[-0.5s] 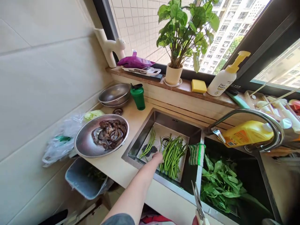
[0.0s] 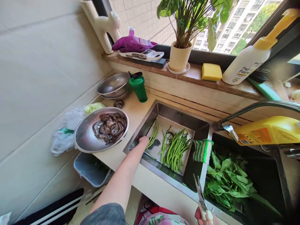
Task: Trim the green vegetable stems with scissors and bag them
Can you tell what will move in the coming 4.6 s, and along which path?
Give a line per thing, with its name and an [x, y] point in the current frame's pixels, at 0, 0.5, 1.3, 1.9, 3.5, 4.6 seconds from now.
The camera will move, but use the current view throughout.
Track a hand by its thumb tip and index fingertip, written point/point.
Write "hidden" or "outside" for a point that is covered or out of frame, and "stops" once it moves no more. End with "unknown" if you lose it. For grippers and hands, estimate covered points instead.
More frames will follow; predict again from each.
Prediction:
white-handled kitchen scissors: hidden hidden [106, 194] [173, 196] [175, 198] [82, 199]
short thin green stem: hidden [154, 141] [79, 190] [141, 154] hidden hidden
small bunch of green stems: [153, 135] [153, 135] [153, 135] [153, 135] [114, 145] [40, 197]
left hand: [151, 140]/[149, 138] [150, 139]/[151, 139] [52, 214]/[61, 206] [133, 154]/[135, 155] [124, 149]/[126, 145] [42, 195]/[51, 187]

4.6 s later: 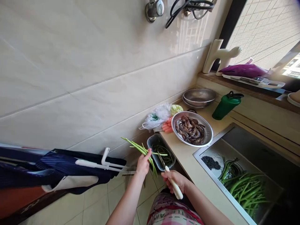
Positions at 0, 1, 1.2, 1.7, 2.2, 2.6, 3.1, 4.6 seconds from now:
white-handled kitchen scissors: [169, 173] [167, 179] [167, 177] [168, 176] [169, 177] [168, 175] [173, 177] outside
left hand: [152, 151]/[150, 150] [144, 144]/[141, 143] [146, 146]/[143, 145] [147, 147]/[144, 145] [148, 150]/[147, 148] [152, 152]/[150, 150] [155, 154]/[153, 152] [266, 213]/[262, 197]
right hand: [162, 173]/[165, 180] [162, 181]/[162, 188] [161, 176]/[161, 184] [161, 176]/[164, 183] [164, 180]/[166, 186] [162, 176]/[164, 184] [168, 180]/[172, 184] unknown

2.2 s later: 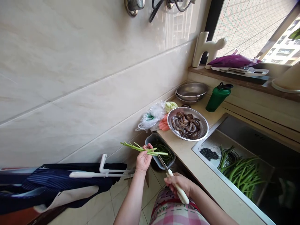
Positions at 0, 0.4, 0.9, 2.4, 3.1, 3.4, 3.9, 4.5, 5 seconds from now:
white-handled kitchen scissors: [171, 175] [169, 173] [174, 174] outside outside outside outside outside outside
left hand: [147, 151]/[145, 149] [150, 152]/[148, 151] [154, 154]/[152, 153] [263, 193]/[258, 179] outside outside outside unknown
right hand: [166, 179]/[168, 184] [164, 175]/[166, 182] [170, 178]/[174, 181] outside outside outside outside outside outside

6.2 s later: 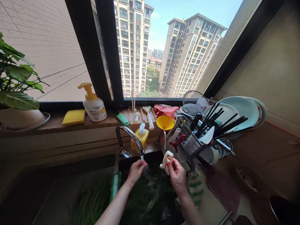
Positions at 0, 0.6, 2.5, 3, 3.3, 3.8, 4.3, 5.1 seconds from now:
white-handled kitchen scissors: [167, 161] [188, 149] stops
left hand: [148, 162]/[146, 165] [135, 165]/[134, 172] unknown
right hand: [168, 160]/[166, 158] [186, 161]/[192, 156] unknown

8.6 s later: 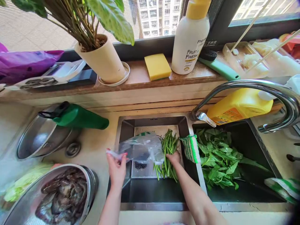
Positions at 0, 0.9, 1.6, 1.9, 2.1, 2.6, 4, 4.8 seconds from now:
large bunch of green stems: [167, 155] [168, 157] [164, 165] [169, 169] [166, 170] [179, 168] [205, 197] [182, 176]
small clear plastic bag with green print: [140, 148] [145, 144] [140, 145] [137, 145] [143, 142] [139, 147] [142, 149] [163, 171]
left hand: [127, 154]/[111, 149] [152, 158]/[139, 149] unknown
right hand: [168, 154]/[175, 150] [170, 158]/[170, 151] [161, 169]/[158, 157] [169, 167]/[163, 168] [167, 168]/[160, 169] [180, 164]/[171, 166] [211, 195]/[200, 209] [183, 175]/[181, 175]

